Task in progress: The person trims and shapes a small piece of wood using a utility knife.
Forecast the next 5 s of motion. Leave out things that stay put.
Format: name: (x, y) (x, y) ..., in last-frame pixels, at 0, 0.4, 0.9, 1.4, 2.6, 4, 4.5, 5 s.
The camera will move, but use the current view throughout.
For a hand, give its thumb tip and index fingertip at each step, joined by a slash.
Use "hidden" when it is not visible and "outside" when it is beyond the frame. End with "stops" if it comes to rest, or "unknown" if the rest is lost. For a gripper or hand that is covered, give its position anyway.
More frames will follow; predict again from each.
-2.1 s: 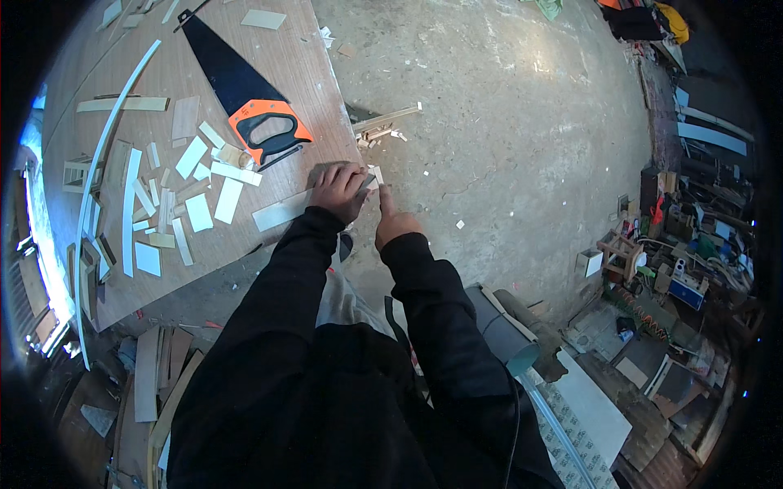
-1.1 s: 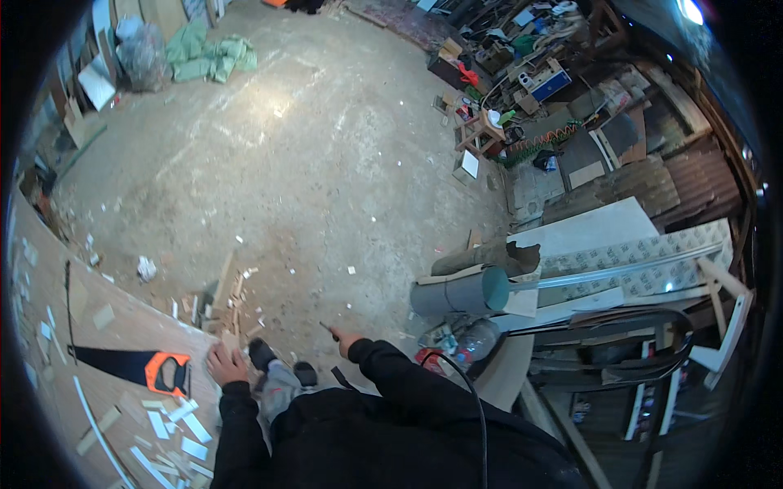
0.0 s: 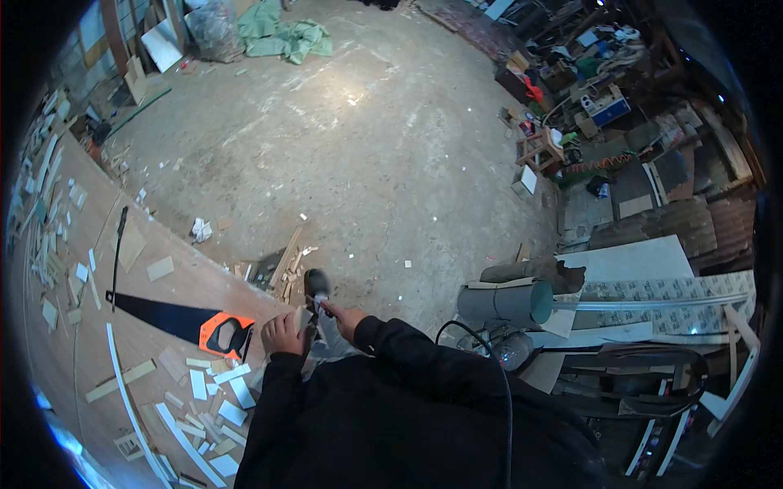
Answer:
red utility knife: (327, 307) (340, 310) (318, 310) (315, 307) (309, 306) (312, 305) (310, 305) (302, 304)
right hand: (343, 325)/(322, 300) (352, 324)/(335, 299) (336, 322)/(313, 300) (335, 317)/(312, 299) (319, 320)/(307, 302) (329, 318)/(309, 298) (333, 320)/(309, 299) (311, 316)/(300, 298)

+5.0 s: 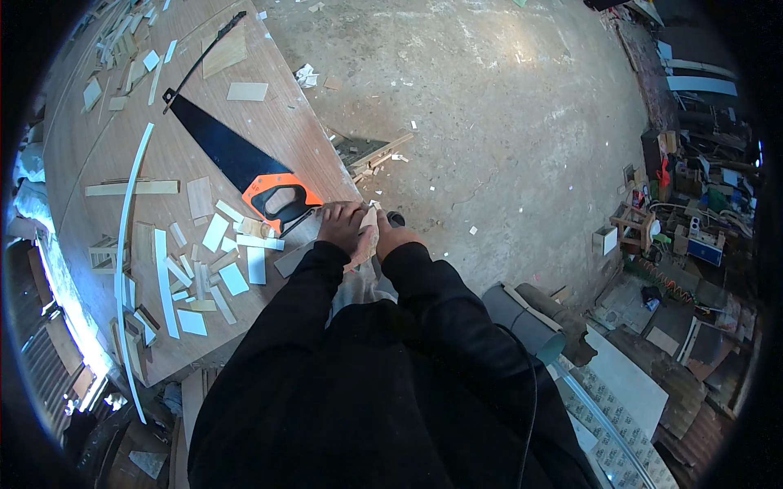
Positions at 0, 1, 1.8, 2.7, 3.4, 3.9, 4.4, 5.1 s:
red utility knife: (380, 218) (394, 238) (389, 223) hidden (402, 209) (516, 214) (534, 263) (514, 379)
flat pale wood strip: (327, 241) (331, 239) (329, 241) hidden (335, 227) (326, 228) stops
left hand: (368, 231)/(364, 209) (374, 228)/(368, 210) (373, 226)/(365, 209) (358, 208)/(359, 204) (368, 225)/(362, 205) (365, 227)/(359, 208) (448, 248)/(455, 220) (509, 383)/(508, 349)
right hand: (382, 235)/(381, 209) (401, 262)/(396, 234) (399, 241)/(387, 211) (360, 225)/(368, 217) (403, 226)/(395, 214) (526, 240)/(509, 215) (537, 294)/(537, 252) (526, 388)/(540, 382)

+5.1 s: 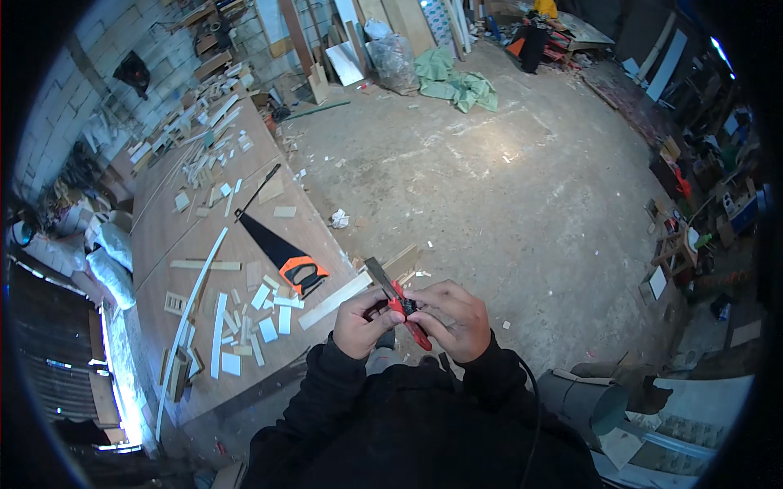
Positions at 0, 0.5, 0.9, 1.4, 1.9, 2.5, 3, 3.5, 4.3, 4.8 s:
red utility knife: (400, 306) (417, 332) (421, 333) (434, 319) (440, 312) (487, 306) (478, 317) (476, 311) (431, 305) (391, 290)
left hand: (402, 314)/(400, 291) (421, 346)/(410, 317) (424, 343)/(416, 313) (435, 338)/(429, 305) (439, 328)/(440, 302) (486, 331)/(482, 294) (475, 339)/(476, 307) (470, 339)/(470, 307) (368, 297)/(359, 283) (371, 295)/(367, 277)
right hand: (417, 316)/(410, 292) (426, 340)/(431, 323) (427, 340)/(432, 321) (436, 319)/(443, 319) (447, 306)/(450, 307) (495, 300)/(482, 310) (487, 310)/(473, 319) (486, 303)/(470, 317) (421, 317)/(425, 299) (400, 305)/(394, 282)

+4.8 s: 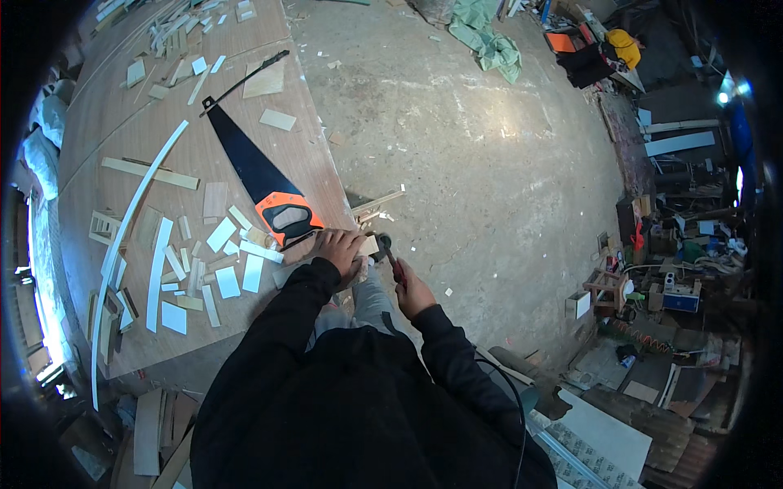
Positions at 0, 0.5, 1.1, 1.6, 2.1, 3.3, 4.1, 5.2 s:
red utility knife: (395, 265) (383, 258) (382, 257) (383, 255) (376, 248) (383, 252) (377, 248) (479, 348)
flat pale wood strip: (325, 260) (326, 264) (325, 264) (326, 263) (325, 264) (328, 263) (326, 263) (363, 271)
left hand: (363, 258)/(363, 236) (356, 247)/(364, 237) (359, 251)/(363, 237) (362, 255)/(363, 237) (364, 258)/(365, 237) (365, 256)/(363, 239) (363, 258)/(363, 239) (380, 257)/(375, 242)
right hand: (402, 286)/(401, 257) (391, 274)/(387, 247) (391, 276)/(386, 247) (389, 275)/(384, 243) (376, 265)/(375, 240) (391, 271)/(383, 245) (378, 267)/(376, 241) (468, 358)/(488, 339)

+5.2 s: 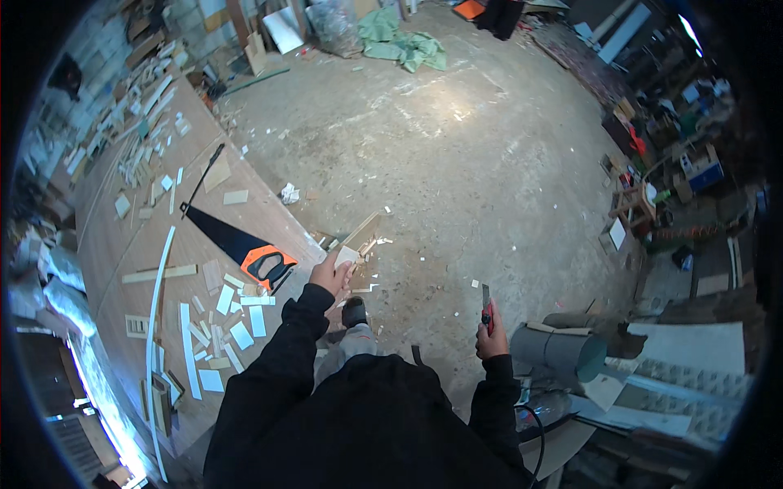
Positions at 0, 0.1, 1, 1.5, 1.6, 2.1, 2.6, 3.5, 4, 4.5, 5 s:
red utility knife: (487, 313) (493, 322) (521, 440) (524, 436) (524, 433) (518, 428) (510, 415) (476, 381) (451, 311) (419, 277) (418, 276)
flat pale wood strip: (336, 284) (344, 287) (464, 455) (465, 456) (464, 450) (457, 430) (451, 418) (421, 394) (382, 324) (332, 287) (314, 293)
left hand: (347, 266)/(339, 256) (360, 267)/(357, 260) (498, 444)/(488, 430) (502, 452)/(484, 430) (501, 449)/(481, 425) (481, 424)/(472, 406) (475, 414)/(470, 391) (451, 392)/(445, 379) (416, 318)/(411, 308) (366, 262)/(360, 261) (348, 277)/(340, 256)
right hand: (479, 328)/(493, 301) (483, 337)/(499, 310) (515, 449)/(532, 430) (521, 445)/(536, 426) (524, 443)/(536, 423) (515, 440)/(525, 417) (509, 429)/(515, 403) (479, 398)/(482, 368) (454, 332)/(453, 298) (416, 291)/(416, 269) (413, 280)/(415, 269)

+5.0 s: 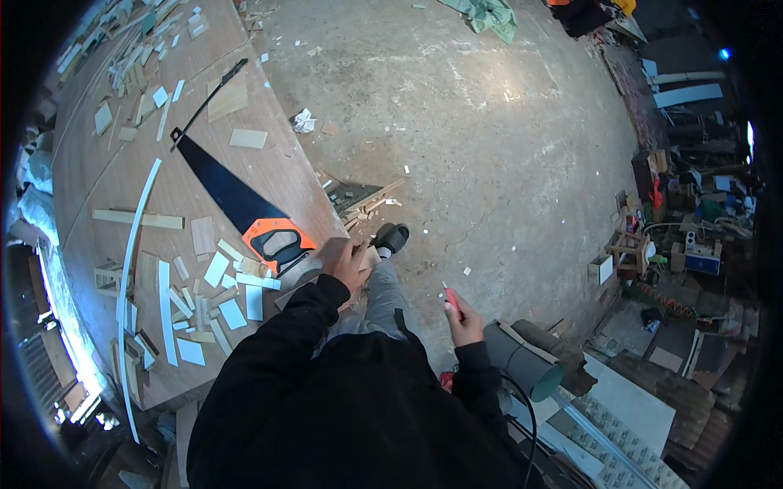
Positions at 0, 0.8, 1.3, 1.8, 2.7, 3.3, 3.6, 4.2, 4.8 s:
red utility knife: (451, 301) (389, 270) (389, 269) (384, 261) (386, 268) (395, 285) (391, 263) (382, 261) (380, 261)
right hand: (447, 305)/(450, 291) (398, 288)/(393, 262) (399, 288)/(392, 263) (391, 283)/(385, 257) (389, 291)/(386, 263) (403, 304)/(395, 279) (401, 288)/(393, 256) (391, 283)/(384, 256) (388, 284)/(383, 256)

